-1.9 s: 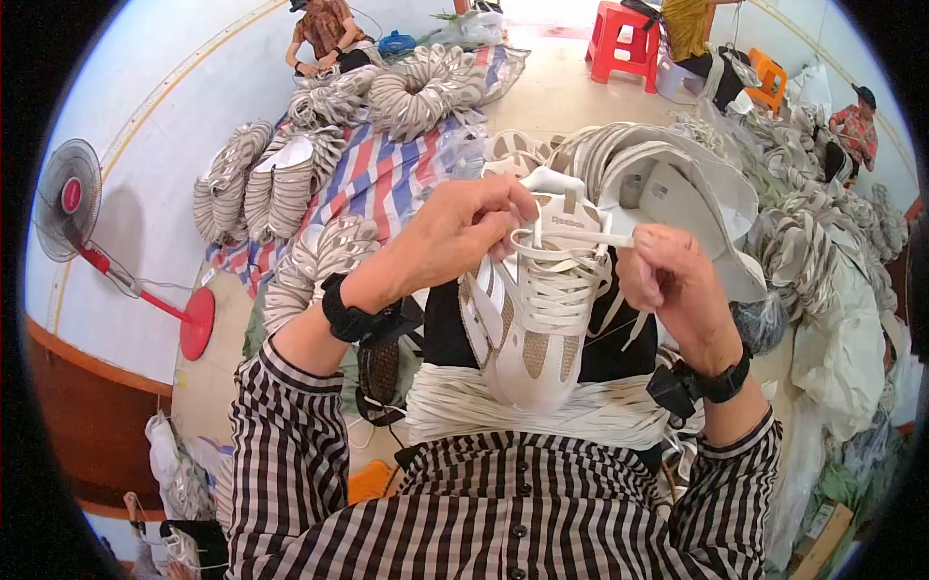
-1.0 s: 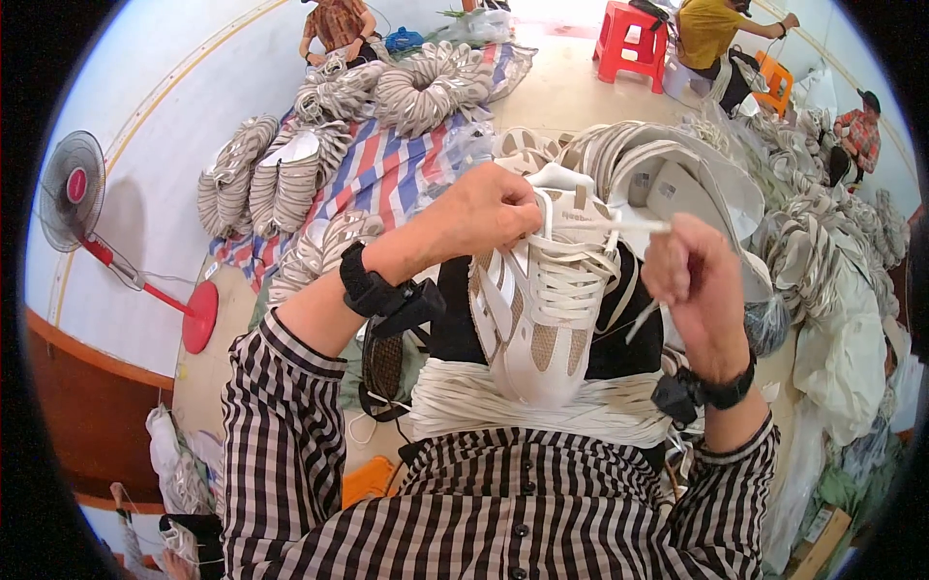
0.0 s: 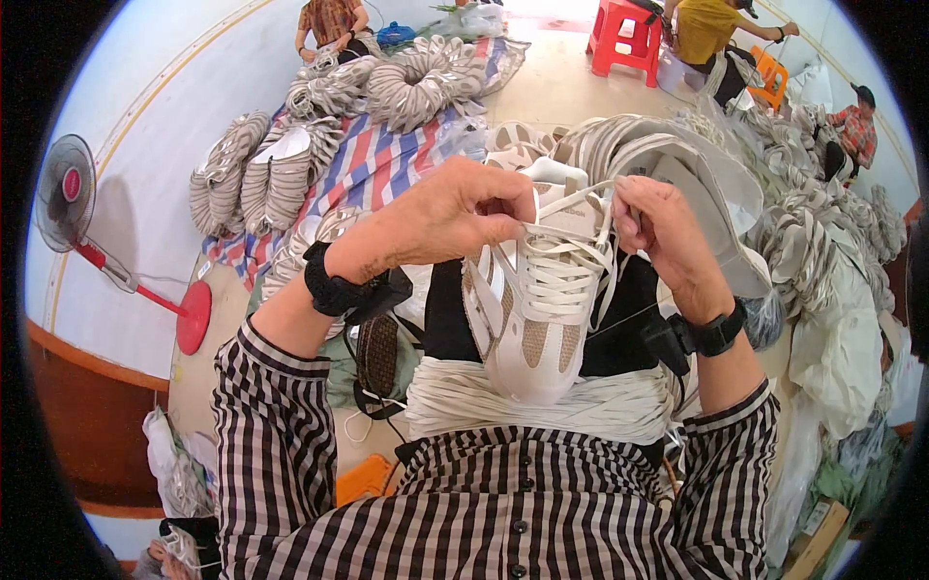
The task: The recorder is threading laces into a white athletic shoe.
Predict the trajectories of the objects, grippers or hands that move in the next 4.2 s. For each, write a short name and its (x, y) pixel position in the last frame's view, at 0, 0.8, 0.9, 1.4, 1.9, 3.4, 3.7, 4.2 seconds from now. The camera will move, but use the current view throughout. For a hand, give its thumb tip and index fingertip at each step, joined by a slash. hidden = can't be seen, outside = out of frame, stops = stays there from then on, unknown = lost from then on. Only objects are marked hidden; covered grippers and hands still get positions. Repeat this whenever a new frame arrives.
left hand: (513, 238)/(524, 225) (590, 208)/(596, 203) (584, 214)/(583, 211) (585, 226)/(577, 218) (461, 168)/(460, 159) (389, 167)/(393, 157) (439, 178)/(441, 148) (500, 167)/(507, 165)
right hand: (624, 178)/(624, 214) (627, 246)/(623, 226) (623, 244)/(619, 227) (605, 230)/(609, 224) (678, 209)/(655, 225) (630, 241)/(629, 232) (570, 362)/(571, 324) (538, 393)/(516, 369)

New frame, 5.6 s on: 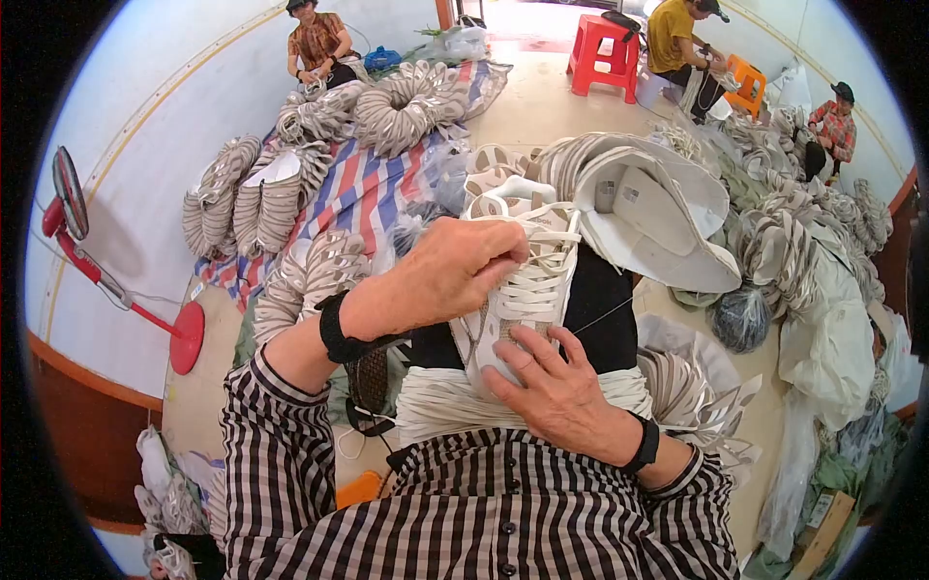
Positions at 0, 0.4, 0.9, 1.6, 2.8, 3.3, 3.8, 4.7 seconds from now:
white and beige shoe upper: (517, 294) (513, 292) (507, 288) (617, 257) (624, 234) (638, 221) (648, 238) (648, 234)
bundle of nested shoe uppers: (604, 173) (604, 173) (643, 189) (623, 157) (593, 151) (593, 151) (596, 175) (597, 174)
left hand: (506, 266)/(511, 255) (460, 187)/(468, 179) (601, 176)/(604, 141) (542, 149)/(569, 118) (553, 243)/(538, 217) (492, 279)/(508, 236) (491, 241)/(511, 218) (493, 246)/(518, 229)
right hand: (513, 397)/(492, 372) (510, 382)/(493, 357) (502, 392)/(491, 362) (723, 303)/(716, 288) (709, 282)/(707, 246) (717, 225)/(704, 202) (704, 226)/(708, 219) (691, 251)/(679, 226)

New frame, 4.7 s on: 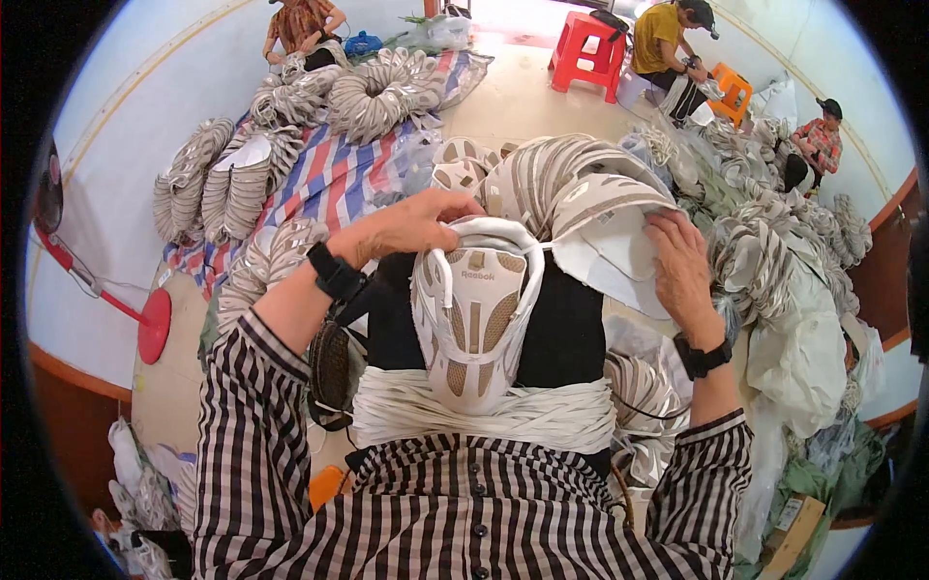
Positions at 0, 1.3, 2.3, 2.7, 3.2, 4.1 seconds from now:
white and beige shoe upper: (617, 239) (619, 262) stops
white flat shoelace: hidden hidden (463, 409) (466, 459) (382, 501) (371, 388)
left hand: (454, 247)/(481, 229) (451, 207)/(461, 199) (413, 414)/(424, 401) (445, 439)/(462, 422) (207, 460)/(222, 460) (92, 322)/(97, 316)
right hand: (661, 258)/(649, 232) (557, 363)/(551, 342) (524, 400)/(520, 398) (503, 472)/(497, 465) (605, 490)/(597, 478) (727, 373)/(724, 360)

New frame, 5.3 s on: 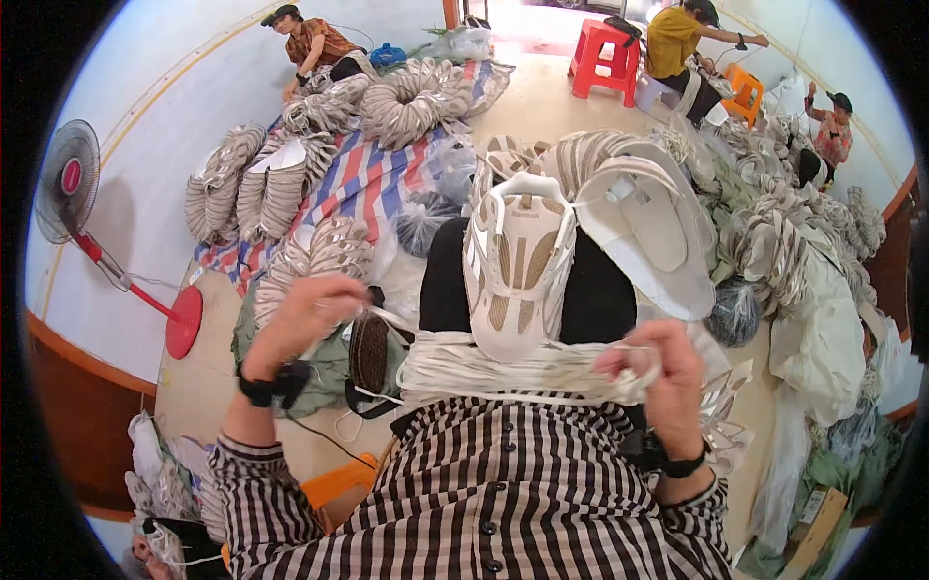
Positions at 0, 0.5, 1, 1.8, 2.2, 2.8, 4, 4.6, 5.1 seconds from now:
white flat shoelace: (486, 391) (510, 403) (504, 403) (510, 403) (509, 402) (512, 402) (515, 400) (530, 399) (533, 400)
left hand: (341, 298)/(348, 288) (516, 227)/(514, 205) (533, 222)/(525, 209) (534, 210)/(526, 205) (534, 209)/(528, 204) (536, 211)/(527, 200) (536, 209)/(527, 199) (495, 292)/(498, 278) (502, 292)/(498, 284)
right hand: (631, 346)/(630, 338) (537, 310)/(537, 306) (547, 316)/(542, 309) (538, 305)/(540, 294) (539, 305)/(540, 295) (546, 296)/(545, 283) (529, 304)/(519, 285) (545, 320)/(547, 311) (547, 334)/(551, 316)

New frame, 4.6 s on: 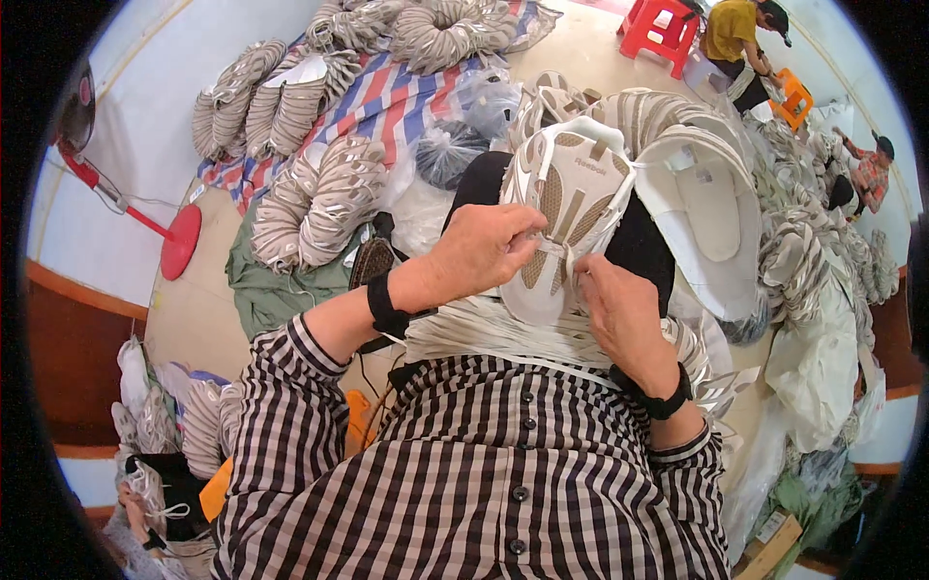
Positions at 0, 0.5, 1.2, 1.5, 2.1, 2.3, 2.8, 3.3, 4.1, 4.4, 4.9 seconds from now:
white flat shoelace: (552, 365) (554, 367) (611, 275) (577, 241) (552, 240) (551, 242) (551, 240) (560, 237) (598, 243) (577, 245) (582, 246)
left hand: (533, 240)/(539, 225) (539, 241)/(536, 231) (228, 202)/(223, 204) (183, 216)/(179, 219) (476, 258)/(483, 219) (481, 253)/(488, 226) (379, 229)/(402, 205) (223, 213)/(226, 207) (120, 294)/(123, 300) (112, 286)/(117, 292) (93, 318)/(97, 319)
right hand: (583, 281)/(586, 271) (581, 296)/(589, 277) (798, 462)/(798, 436) unknown

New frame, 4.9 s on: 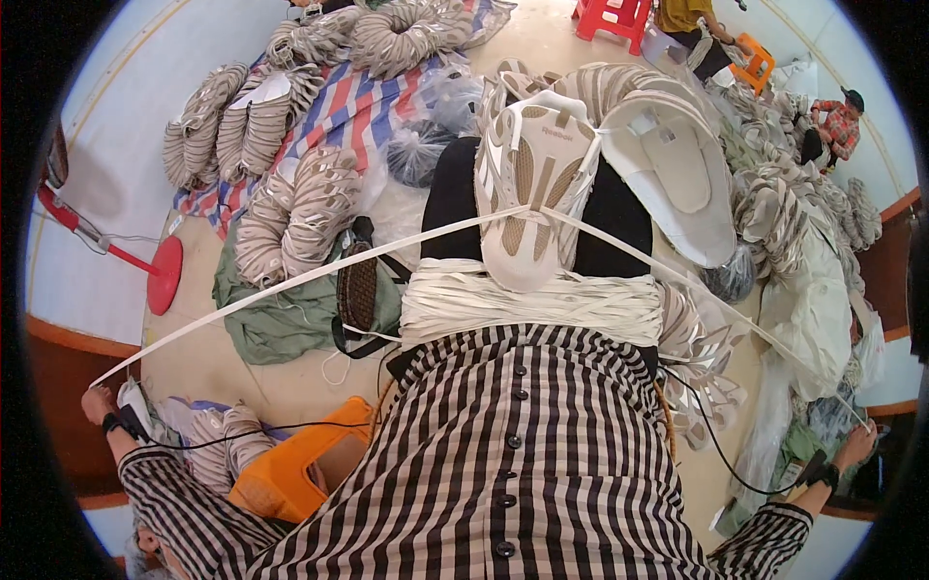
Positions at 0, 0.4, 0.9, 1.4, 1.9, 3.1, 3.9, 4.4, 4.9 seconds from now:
white and beige shoe upper: (536, 191) (536, 191) (536, 191) (524, 190) (508, 190) (513, 191) (519, 188) (526, 188) (511, 190)
white flat shoelace: (533, 210) (515, 204) (472, 232) (516, 223) (504, 216) (503, 223) (511, 221) (516, 218) (501, 218)
left hand: (100, 378)/(104, 379) (123, 381)/(124, 385) (227, 240)/(228, 235) (491, 209)/(491, 203) (462, 238)/(463, 231) (481, 222)/(480, 222) (490, 224)/(490, 218) (479, 219)/(480, 214) (478, 221)/(478, 214)
right hand: (876, 414)/(875, 413) (885, 397)/(884, 397) (846, 282)/(835, 296) (579, 262)/(578, 247) (593, 364)/(570, 347) (542, 252)/(540, 236) (538, 253)/(541, 237) (559, 236)/(561, 223) (542, 226)/(544, 215)

